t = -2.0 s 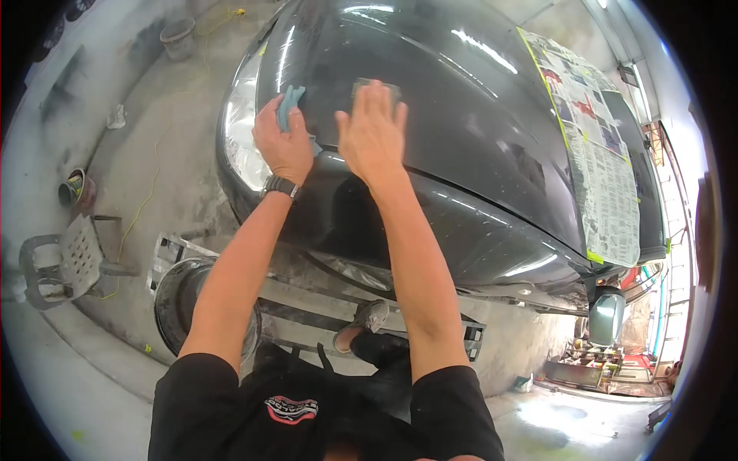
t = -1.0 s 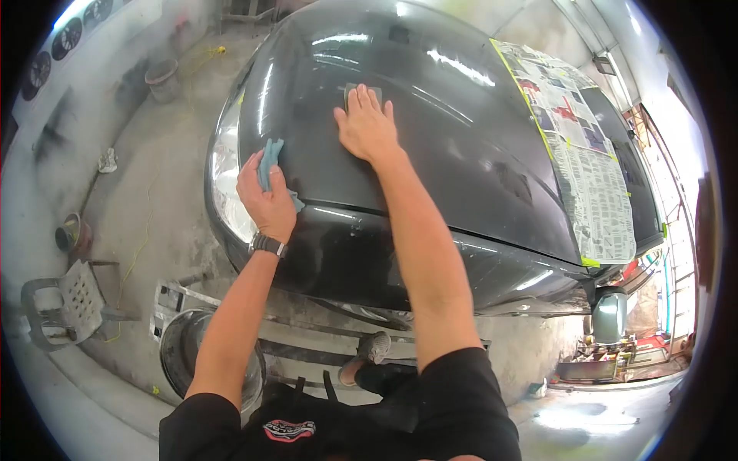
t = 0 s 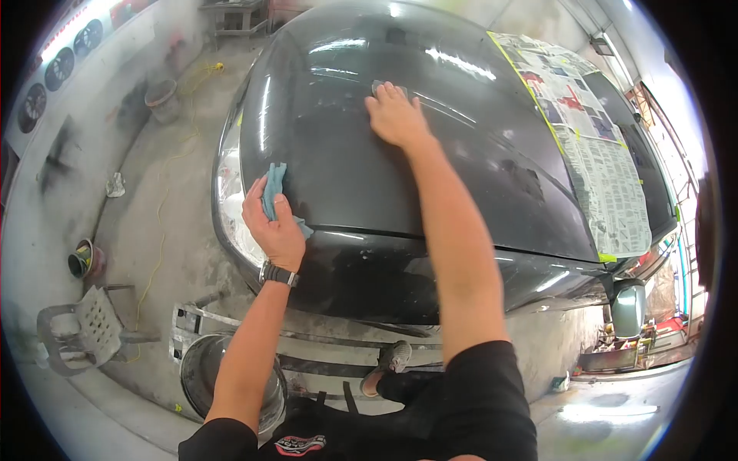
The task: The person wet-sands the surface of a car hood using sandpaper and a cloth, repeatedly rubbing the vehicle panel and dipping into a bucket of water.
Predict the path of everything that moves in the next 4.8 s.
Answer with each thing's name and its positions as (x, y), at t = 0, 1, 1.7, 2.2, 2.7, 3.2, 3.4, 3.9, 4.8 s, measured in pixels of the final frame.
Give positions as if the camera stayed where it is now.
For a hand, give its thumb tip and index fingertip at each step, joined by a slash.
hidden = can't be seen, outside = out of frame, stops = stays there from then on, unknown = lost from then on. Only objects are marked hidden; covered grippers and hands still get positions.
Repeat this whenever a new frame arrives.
grey sandpaper piece: (390, 91) (369, 92) hidden hidden (580, 243) (576, 258) (548, 254) (570, 254) (445, 231)
left hand: (277, 194)/(265, 178) (277, 193)/(266, 178) (270, 193)/(261, 178) (269, 189)/(261, 176) (262, 186)/(253, 175) (262, 188)/(252, 179) (263, 187)/(251, 178) (267, 185)/(253, 175) (274, 190)/(261, 179)
right hand: (371, 101)/(386, 89) (347, 109)/(359, 89) (531, 180)/(538, 175) (542, 211)/(548, 203) (575, 246)/(580, 241) (568, 255)/(576, 252) (531, 268)/(549, 254) (561, 262)/(569, 252) (426, 260)/(442, 233)

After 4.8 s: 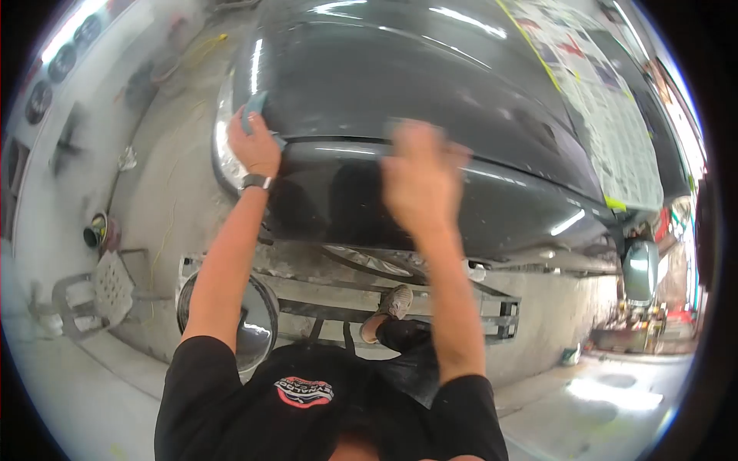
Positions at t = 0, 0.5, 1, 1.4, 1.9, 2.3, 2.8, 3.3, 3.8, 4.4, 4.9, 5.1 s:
grey sandpaper piece: (409, 130) (394, 126) (418, 120) (389, 107) (338, 98) (332, 67) (458, 61) hidden hidden hidden hidden hidden
blue cloth: (254, 113) (253, 113) (252, 115) (250, 114) (250, 112) (250, 111) (254, 111) (254, 109) (249, 110) (241, 115) stops
left hand: (254, 113)/(244, 107) (253, 112)/(244, 107) (254, 113)/(245, 106) (253, 114)/(242, 106) (253, 114)/(242, 106) (257, 116)/(242, 105) (255, 115)/(245, 105) (250, 114)/(243, 107) (243, 113)/(236, 109) (237, 117)/(230, 113) stops
right hand: (392, 160)/(407, 133) (374, 158)/(384, 126) (386, 145)/(409, 115) (370, 139)/(383, 100) (344, 122)/(329, 89) (336, 88)/(330, 65) (449, 71)/(458, 56) (476, 92)/(491, 81) (570, 141)/(575, 140) (561, 135)/(570, 137) (586, 165)/(592, 171) (586, 165)/(589, 167)

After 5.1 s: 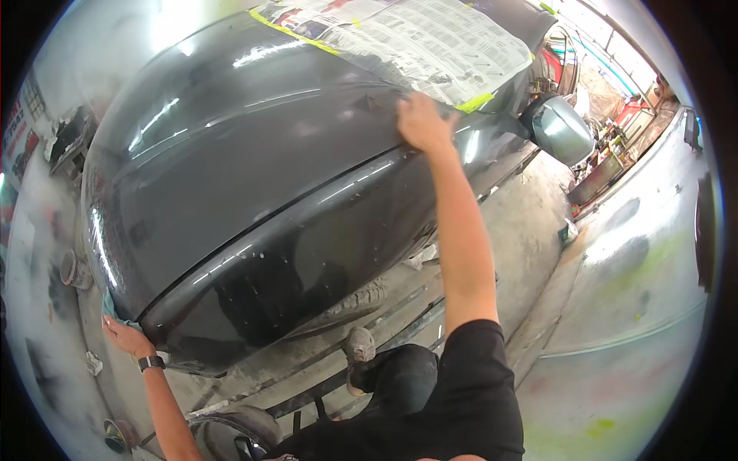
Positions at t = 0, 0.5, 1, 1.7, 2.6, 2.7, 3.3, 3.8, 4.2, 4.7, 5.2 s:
grey sandpaper piece: hidden hidden hidden hidden (366, 158) (428, 126) (421, 128) (414, 130) (408, 132) (197, 247) (159, 283)
right hand: (401, 102)/(414, 97) (381, 91)/(396, 92) (430, 106)/(444, 103) (436, 112)/(453, 116) (358, 175)/(373, 149) (405, 139)/(421, 125) (441, 108)/(455, 113) (412, 121)/(424, 117) (393, 146)/(407, 125) (204, 285)/(194, 249) (168, 321)/(157, 290)

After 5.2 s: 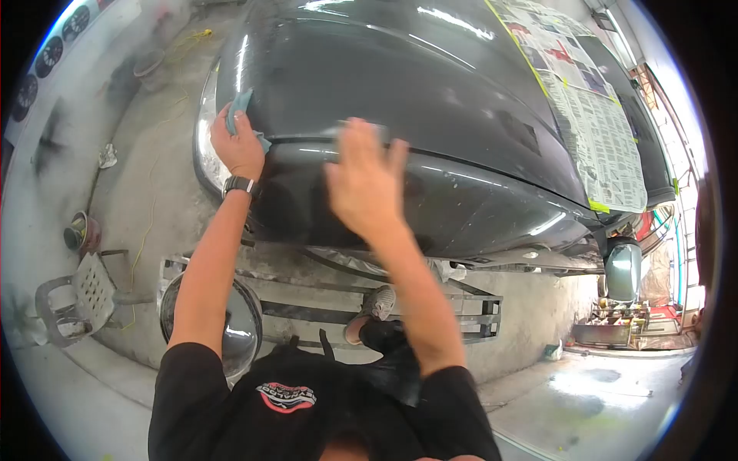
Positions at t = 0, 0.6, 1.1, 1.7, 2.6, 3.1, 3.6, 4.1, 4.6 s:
grey sandpaper piece: (360, 131) (419, 143) (522, 168) (470, 118) (377, 53) (350, 30) (372, 34) (360, 36) (329, 41)
left hand: (240, 113)/(231, 105) (240, 110)/(232, 102) (231, 112)/(220, 108) (222, 112)/(216, 106) (234, 114)/(229, 105) (238, 114)/(229, 105) stops
right hand: (333, 167)/(347, 134) (389, 174)/(421, 137) (503, 183)/(524, 169) (584, 193)/(585, 201) (382, 71)/(384, 51) (343, 43)/(350, 29) (357, 45)/(371, 29) (347, 52)/(360, 30) (338, 59)/(334, 36)

